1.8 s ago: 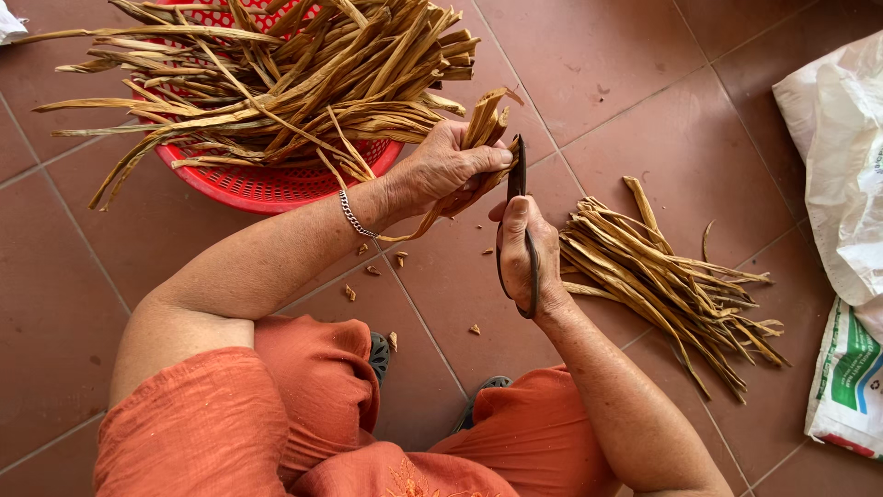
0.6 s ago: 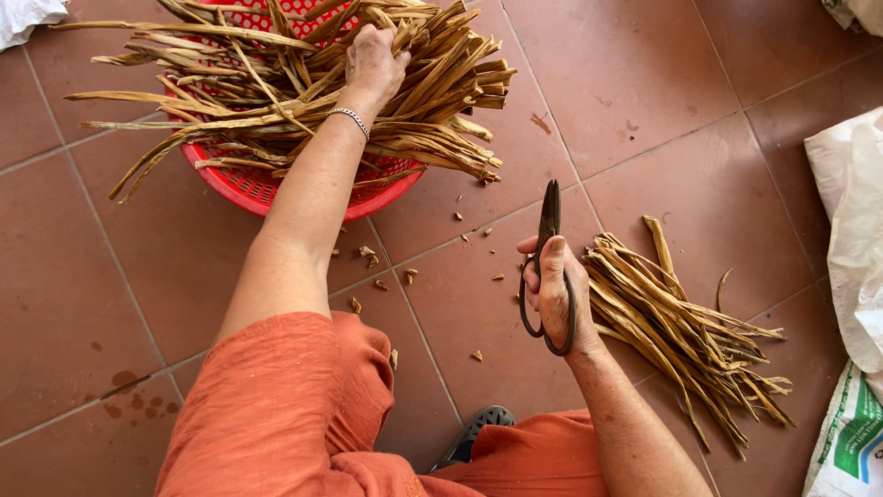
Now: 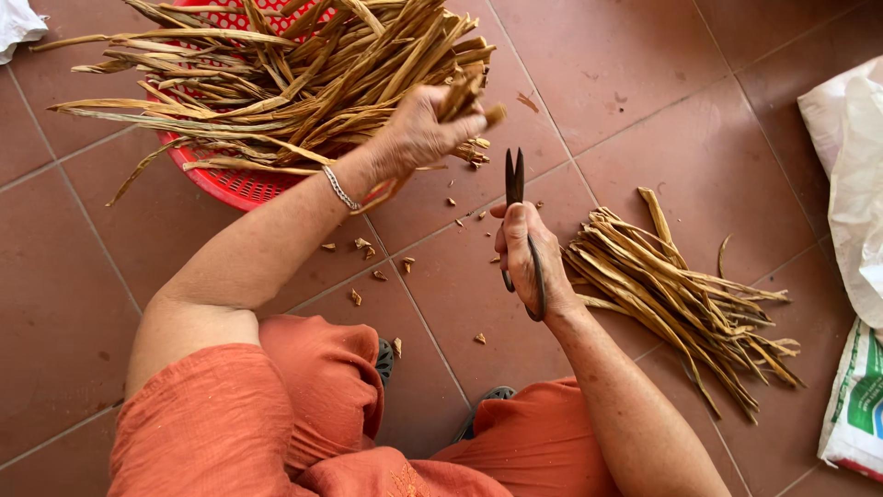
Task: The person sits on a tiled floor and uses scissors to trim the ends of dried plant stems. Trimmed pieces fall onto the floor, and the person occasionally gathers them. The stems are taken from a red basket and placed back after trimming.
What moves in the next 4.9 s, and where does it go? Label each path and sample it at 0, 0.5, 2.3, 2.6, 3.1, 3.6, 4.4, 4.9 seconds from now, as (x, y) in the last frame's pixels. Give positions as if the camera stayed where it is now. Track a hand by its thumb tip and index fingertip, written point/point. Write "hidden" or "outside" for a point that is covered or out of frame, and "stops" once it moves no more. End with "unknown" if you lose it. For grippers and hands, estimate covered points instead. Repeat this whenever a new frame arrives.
black metal scissors: (517, 221) (524, 225) (546, 230) (548, 229) (532, 219) (530, 215) (528, 217) (543, 213)
thick bunch of dried stems: (439, 127) (463, 164) (374, 56) (402, 42) (420, 73) (477, 150) (475, 151) (438, 118)
left hand: (485, 124)/(480, 128) (509, 165)/(504, 166) (424, 40)/(411, 28) (443, 19)/(424, 9) (468, 63)/(473, 36) (522, 152)/(519, 153) (520, 147)/(506, 168) (484, 94)/(492, 113)
right hand: (518, 206)/(497, 215) (522, 207)/(506, 220) (562, 208)/(524, 226) (562, 207)/(527, 226) (533, 202)/(508, 214) (524, 192)/(514, 198) (531, 200)/(507, 214) (559, 193)/(520, 211)

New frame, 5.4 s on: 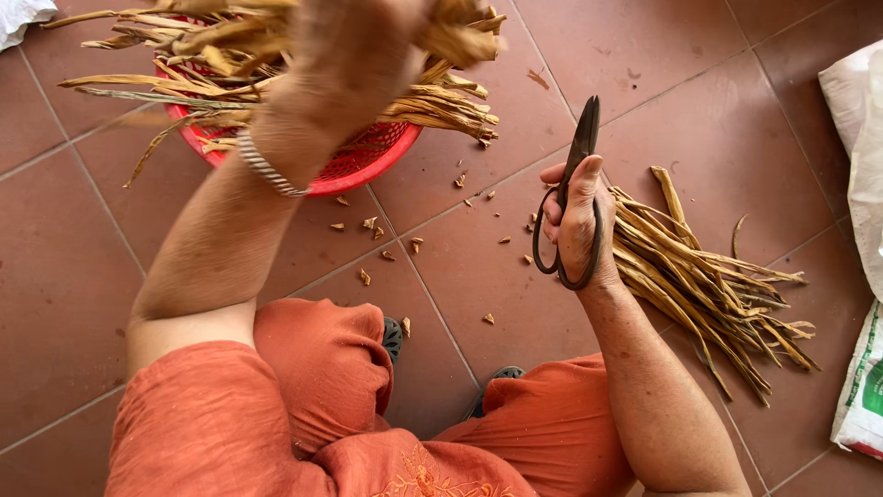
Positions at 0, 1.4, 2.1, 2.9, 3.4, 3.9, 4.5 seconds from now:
black metal scissors: (574, 185) (541, 191) (537, 192) (566, 187) (575, 191) (529, 191) (528, 192)
thick bunch of dried stems: (366, 34) (481, 136) (478, 128) (405, 67) (447, 120) (477, 117) (475, 126)
left hand: (481, 48)/(440, 31) (526, 135)/(522, 139) (523, 133)/(515, 146) (455, 66)/(448, 39) (482, 127)/(476, 126) (514, 129)/(514, 125) (517, 129)/(519, 129)
right hand: (600, 162)/(548, 183) (542, 172)/(520, 187) (537, 177)/(518, 189) (584, 161)/(540, 183) (589, 167)/(549, 188) (525, 172)/(513, 188) (528, 174)/(510, 195)

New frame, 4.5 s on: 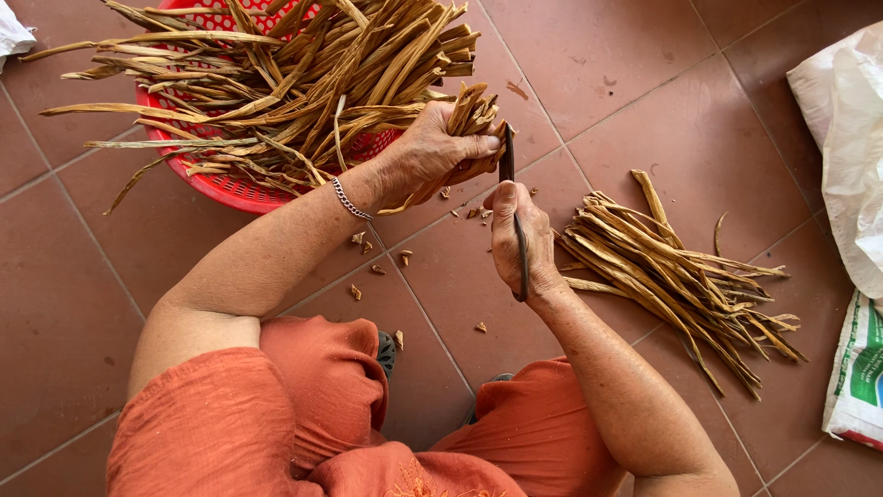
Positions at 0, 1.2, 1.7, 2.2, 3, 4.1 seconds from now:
black metal scissors: (510, 202) (523, 203) (514, 203) (512, 205) (531, 206) (510, 198)
thick bunch of dried stems: (455, 141) (321, 84) (346, 83) (417, 95) (393, 110) (451, 138)
left hand: (496, 142)/(498, 142) (353, 33)/(355, 27) (388, 44)/(384, 35) (457, 107)/(458, 93) (439, 103)/(441, 100) (494, 143)/(490, 149)
right hand: (509, 185)/(494, 205) (527, 178)/(502, 201) (514, 180)/(493, 203) (508, 184)/(489, 203) (532, 184)/(508, 203) (512, 182)/(491, 200)

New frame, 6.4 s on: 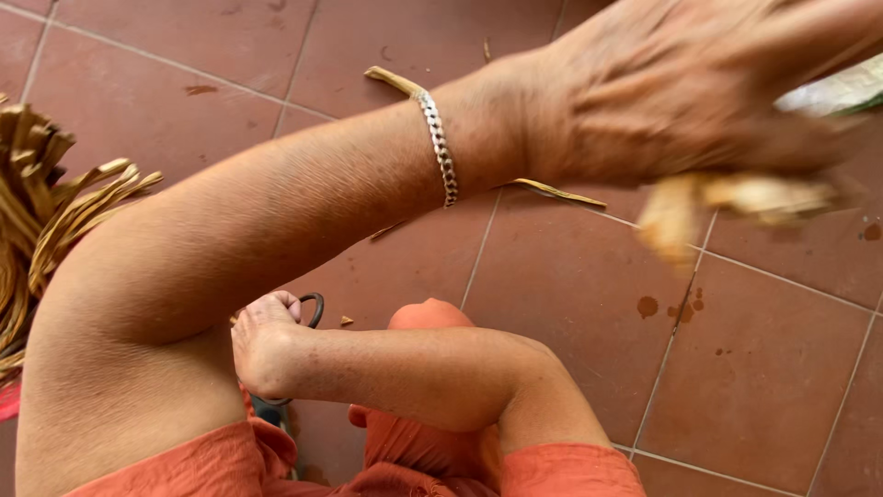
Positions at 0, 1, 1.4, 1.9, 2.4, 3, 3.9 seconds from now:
black metal scissors: (292, 345) (330, 339) (333, 338) (351, 316) (298, 283) (254, 209) (235, 215)
thick bunch of dried stems: hidden (463, 121) (447, 114) (443, 105) hidden hidden hidden
right hand: (289, 372)/(283, 359) (346, 357)/(344, 348) (337, 355)/(344, 346) (331, 340)/(346, 310) (275, 304)/(314, 270) (215, 200)/(255, 214) (187, 212)/(247, 215)

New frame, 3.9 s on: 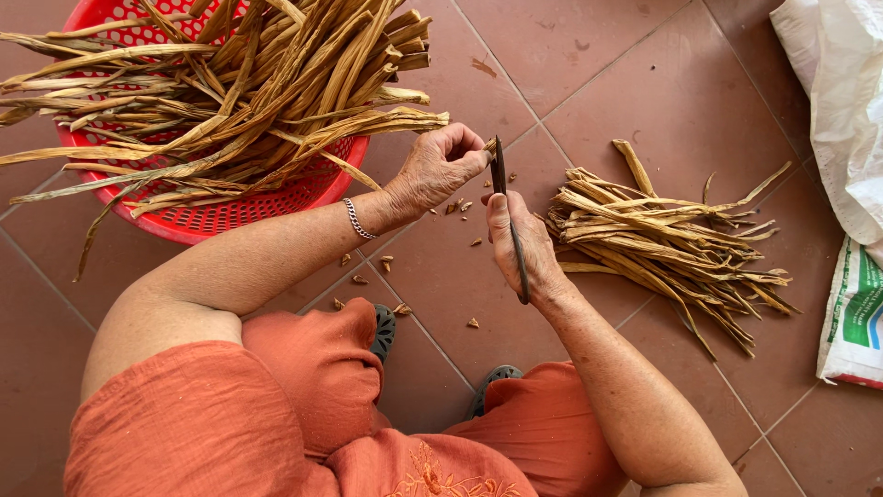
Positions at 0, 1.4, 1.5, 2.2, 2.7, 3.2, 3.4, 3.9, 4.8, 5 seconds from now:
black metal scissors: (505, 210) (508, 205) (509, 206) (509, 198) (518, 192) (514, 197) (506, 199) stops
thin bunch of dried stems: (462, 163) (389, 118) (391, 119) (458, 141) (461, 148) (469, 164) (463, 162) (462, 162) (455, 166) (454, 174)
left hand: (486, 155)/(482, 158) (409, 113)/(408, 108) (411, 120)/(410, 110) (464, 148)/(461, 140) (464, 157)/(463, 151) (483, 153)/(481, 151) (487, 144)/(485, 151) (489, 142)/(487, 150) (481, 149)/(484, 155) (484, 165)/(484, 172)
right hand: (498, 195)/(489, 205) (507, 184)/(490, 205) (507, 185)/(491, 206) (517, 171)/(485, 197) (524, 169)/(494, 187) (513, 178)/(494, 193) (505, 184)/(489, 195) (502, 188)/(488, 199) (504, 188)/(482, 196) (519, 179)/(487, 198)

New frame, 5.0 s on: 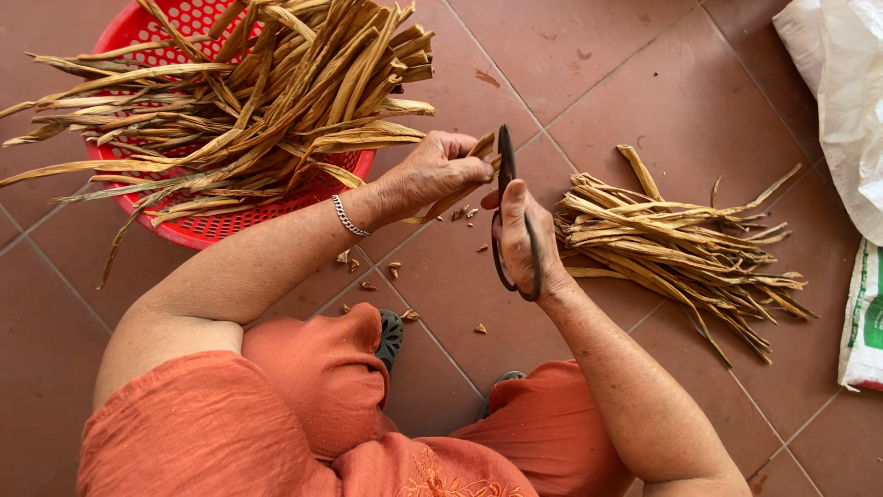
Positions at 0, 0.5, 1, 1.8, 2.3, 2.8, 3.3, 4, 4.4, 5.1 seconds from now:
black metal scissors: (509, 204) (524, 202) (526, 208) (506, 204) (507, 205) (505, 209) (504, 209) (527, 198) (530, 201) (529, 235)
thin bunch of dried stems: (459, 179) (418, 99) (443, 125) (460, 140) (460, 139) (461, 140) (460, 140) (451, 152) (357, 94) (433, 136)
left hand: (488, 171)/(489, 177) (446, 112)/(441, 94) (452, 135)/(453, 129) (487, 149)/(482, 157) (488, 141)/(477, 154) (483, 144)/(467, 160) (486, 145)/(465, 162) (476, 147)/(462, 160) (393, 13)/(408, 37) (450, 134)/(452, 135)
right hand: (522, 182)/(492, 202) (530, 176)/(501, 203) (525, 183)/(505, 208) (505, 187)/(488, 204) (505, 189)/(490, 195) (506, 192)/(488, 212) (509, 196)/(483, 206) (549, 175)/(504, 204) (546, 169)/(505, 205) (505, 215)/(526, 237)

